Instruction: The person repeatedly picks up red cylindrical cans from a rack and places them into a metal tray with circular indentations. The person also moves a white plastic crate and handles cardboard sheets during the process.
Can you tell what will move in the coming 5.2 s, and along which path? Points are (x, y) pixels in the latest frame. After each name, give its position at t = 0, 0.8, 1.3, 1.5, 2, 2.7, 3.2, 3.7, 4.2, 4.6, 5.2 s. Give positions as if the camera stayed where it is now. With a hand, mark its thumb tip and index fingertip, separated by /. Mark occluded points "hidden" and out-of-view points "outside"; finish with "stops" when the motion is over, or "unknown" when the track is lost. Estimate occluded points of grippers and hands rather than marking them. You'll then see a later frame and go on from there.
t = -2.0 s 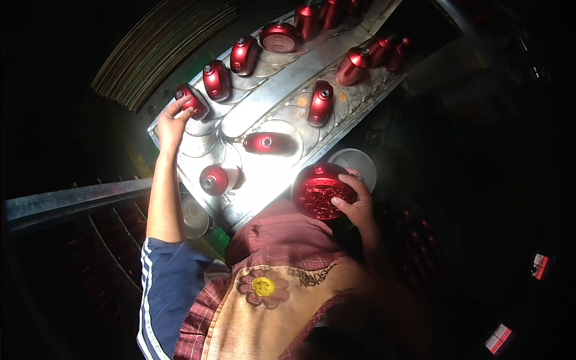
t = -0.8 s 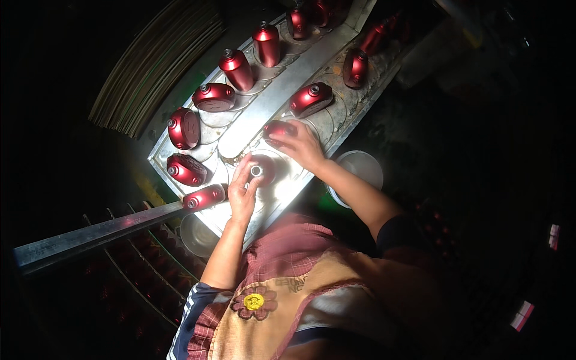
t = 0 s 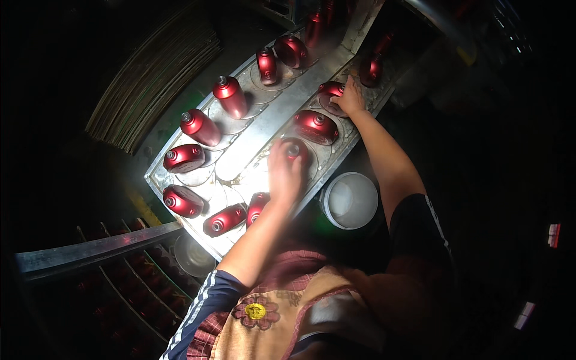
left hand: (297, 159)/(289, 145) (196, 303)/(196, 298) (138, 305)/(139, 300) (118, 310)/(119, 305) (113, 285)/(116, 280) (72, 142)/(76, 143) (75, 112)/(78, 113) (85, 92)/(88, 93) (112, 91)/(115, 96) (140, 66)/(135, 72) (174, 85)/(167, 88)
right hand: (333, 102)/(345, 80) (266, 237)/(263, 222) (164, 242)/(162, 236) (130, 225)/(130, 217) (107, 169)/(110, 165) (113, 99)/(118, 99) (127, 96)/(138, 97) (131, 97)/(141, 98) (151, 103)/(160, 106) (160, 103)/(165, 105) (95, 155)/(97, 163)

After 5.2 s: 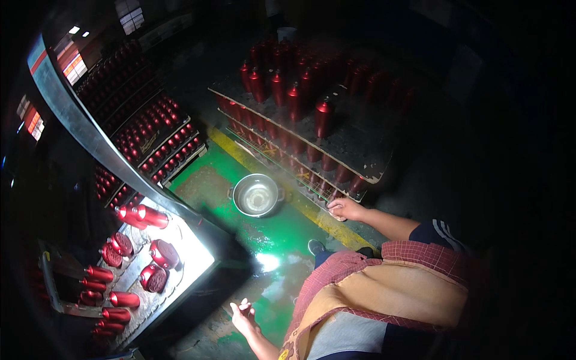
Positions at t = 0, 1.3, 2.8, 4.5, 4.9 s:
red cylindrical bottle: (294, 102) (287, 93) (248, 134) (290, 101) (290, 101)
red cylindrical bottle: (323, 118) (319, 107) (299, 103) (321, 109) (321, 109)
red cylindrical bottle: (278, 89) (278, 89) hidden (265, 115) (256, 97)
red cylindrical bottle: hidden hidden hidden (377, 131) (363, 124)
left hand: (229, 305)/(244, 308) (292, 93)/(293, 85) (228, 144)/(240, 142) (260, 107)/(257, 99) (270, 94)/(265, 86)
right hand: (331, 213)/(327, 209) (319, 108)/(320, 101) (294, 106)/(278, 114) (378, 106)/(384, 97) (357, 113)/(354, 99)

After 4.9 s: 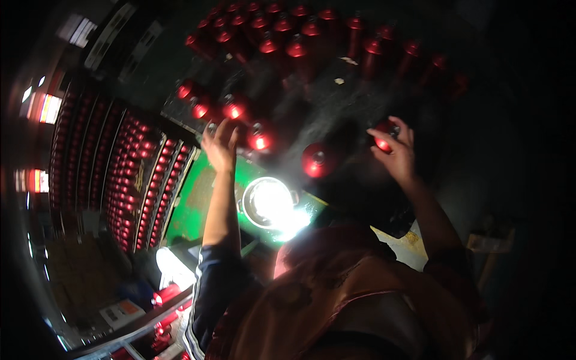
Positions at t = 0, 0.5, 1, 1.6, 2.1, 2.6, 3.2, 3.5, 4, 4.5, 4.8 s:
red cylindrical bottle: (219, 135) hidden hidden hidden hidden (232, 139) stops
red cylindrical bottle: (409, 59) (409, 59) (407, 51) (207, 185) (204, 211) (199, 217) (184, 174) (342, 84) (354, 96) stops
red cylindrical bottle: (459, 86) (459, 86) (461, 88) (332, 197) (216, 183) (205, 188) (414, 227) (457, 135) (450, 132) stops
red cylindrical bottle: hidden hidden hidden hidden hidden hidden hidden (375, 50) (375, 50) (373, 47) (277, 68)
left hand: (236, 133)/(224, 121) (372, 52)/(380, 34) (414, 62)/(415, 44) (157, 198)/(165, 170) (204, 216)/(215, 204) (205, 216)/(214, 207) (151, 176)/(162, 154) (329, 74)/(328, 49) (366, 78)/(372, 59) (378, 57)/(385, 41) (229, 73)/(220, 47)
right hand: (377, 150)/(373, 130) (454, 90)/(459, 72) (455, 89)/(460, 79) (396, 140)/(370, 121) (226, 179)/(213, 190) (221, 185)/(203, 195) (479, 183)/(466, 160) (459, 134)/(465, 118) (450, 108)/(455, 87) (441, 63)/(443, 51) (483, 66)/(479, 47)

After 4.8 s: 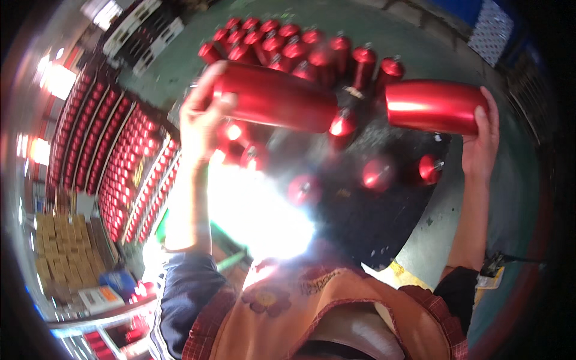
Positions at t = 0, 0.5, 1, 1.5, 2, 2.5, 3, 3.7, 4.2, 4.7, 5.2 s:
red cylindrical bottle: (275, 97) (203, 201) (201, 213) (202, 216) (193, 229) (290, 91) (294, 111) stops
red cylindrical bottle: (436, 107) (236, 179) (220, 187) (227, 194) (377, 281) (499, 146) (429, 118) stops
red cylindrical bottle: hidden hidden hidden hidden hidden (315, 79) (315, 79) (317, 79) (255, 75) (211, 211) (200, 221)
red cylindrical bottle: (390, 74) (390, 74) (390, 74) (390, 74) (390, 74) (390, 74) (390, 74) (397, 77) (414, 57) (257, 189) (228, 195)
left hand: (229, 99)/(225, 71) (198, 219)/(209, 207) (200, 226)/(210, 213) (197, 231)/(208, 216) (168, 210)/(179, 198) (288, 84)/(285, 62) (303, 126)/(308, 111) (324, 97)/(329, 74) (225, 82)/(213, 54) (199, 223)/(209, 214) (197, 228)/(214, 216)
right hand: (475, 108)/(474, 88) (239, 182)/(223, 190) (223, 190)/(212, 201) (225, 194)/(212, 201) (447, 283)/(455, 247) (506, 144)/(513, 131) (422, 132)/(420, 113) (393, 76)/(391, 60) (446, 52)/(442, 35) (262, 188)/(243, 194) (233, 196)/(217, 208)

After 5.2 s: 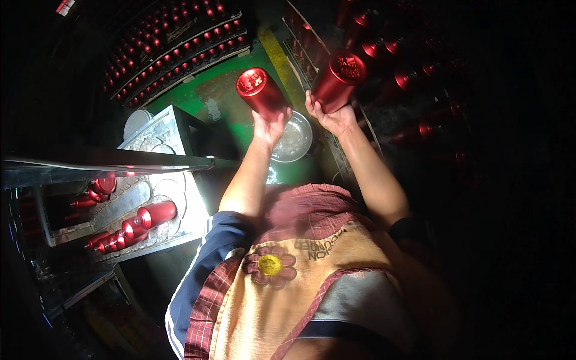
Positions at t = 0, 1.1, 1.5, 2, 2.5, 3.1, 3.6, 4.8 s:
red cylindrical bottle: (263, 94) (435, 166) (444, 168) stops
red cylindrical bottle: (338, 81) (454, 195) (459, 190) stops
red cylindrical bottle: hidden hidden (422, 41) (422, 41) (425, 42) (386, 7) (278, 84) (312, 0)
red cylindrical bottle: (472, 83) (472, 83) (472, 83) (472, 83) (468, 85) (497, 86) (360, 62) (412, 19)
left hand: (252, 101)/(279, 98) (428, 178)/(442, 178) (440, 83)/(451, 80) (419, 53)/(428, 47) (425, 52)/(431, 45) outside (268, 89)/(295, 88) outside
right hand: (338, 86)/(314, 87) (446, 193)/(456, 185) (487, 176)/(496, 163) (464, 74)/(469, 68) (463, 84)/(469, 77) (516, 98)/(514, 91) (380, 69)/(358, 63) (423, 18)/(423, 7)

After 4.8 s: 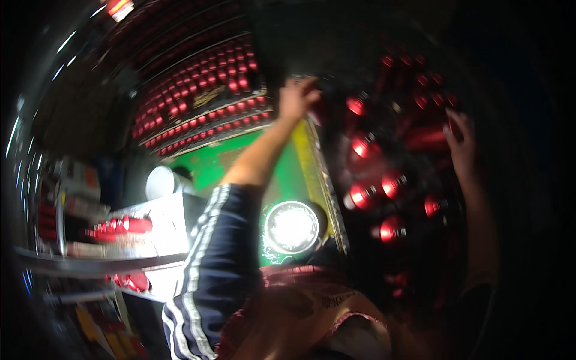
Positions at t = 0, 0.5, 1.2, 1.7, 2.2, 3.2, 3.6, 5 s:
red cylindrical bottle: (311, 102) (318, 94) hidden hidden (350, 104) hidden hidden hidden
red cylindrical bottle: (428, 137) (410, 145) (416, 139) (419, 135) (419, 135) hidden hidden hidden
red cylindrical bottle: (473, 153) (473, 153) (473, 153) (473, 153) (459, 144) (275, 182) (274, 197) (470, 193)
red cylindrical bottle: (486, 180) (486, 180) (486, 180) (486, 180) (469, 169) (365, 184) (335, 192) hidden
left hand: (315, 95)/(311, 78) (327, 99)/(328, 88) (330, 75)/(330, 64) (455, 125)/(467, 121) (455, 159)/(466, 147) (265, 184)/(276, 179) (262, 205)/(280, 205) (470, 122)/(469, 100)
right hand: (446, 129)/(448, 111) (405, 151)/(403, 133) (487, 318)/(494, 308) (493, 198)/(502, 182) (457, 174)/(463, 156) (405, 200)/(373, 183) (331, 196)/(312, 195) unknown

